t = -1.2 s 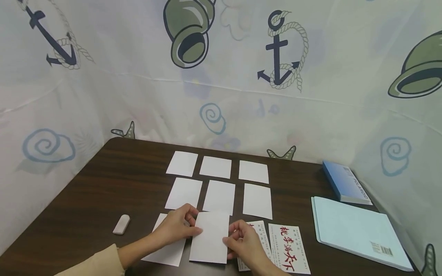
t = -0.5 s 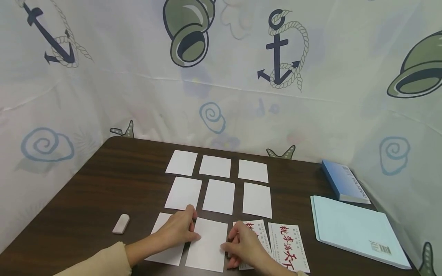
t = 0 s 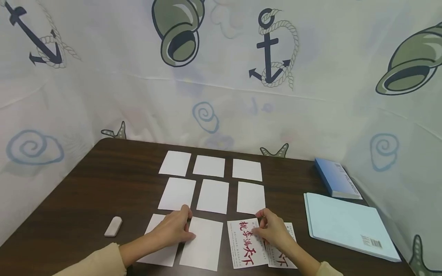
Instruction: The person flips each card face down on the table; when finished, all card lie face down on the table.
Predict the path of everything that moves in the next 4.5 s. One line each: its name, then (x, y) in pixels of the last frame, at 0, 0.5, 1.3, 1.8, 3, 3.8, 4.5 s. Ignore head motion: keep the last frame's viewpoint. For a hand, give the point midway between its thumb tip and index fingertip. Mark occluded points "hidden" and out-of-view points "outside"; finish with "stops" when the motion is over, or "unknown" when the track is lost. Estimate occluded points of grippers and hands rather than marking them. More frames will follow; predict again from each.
left hand: (187, 227) (196, 221) (226, 219) (234, 216) (227, 233) (227, 234) (235, 228)
right hand: (247, 224) (251, 223) (249, 220) (232, 232) (254, 244) (279, 217) (283, 219)

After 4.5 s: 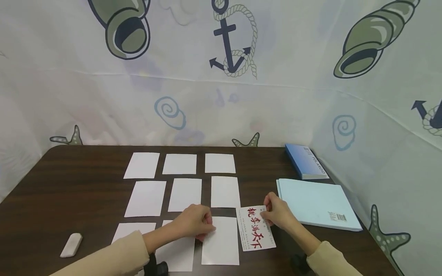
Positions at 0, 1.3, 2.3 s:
white card with red calligraphy on one side: (256, 228) (259, 224) (263, 235)
left hand: (208, 227) (242, 206) (240, 231)
right hand: (256, 209) (246, 218) (268, 231)

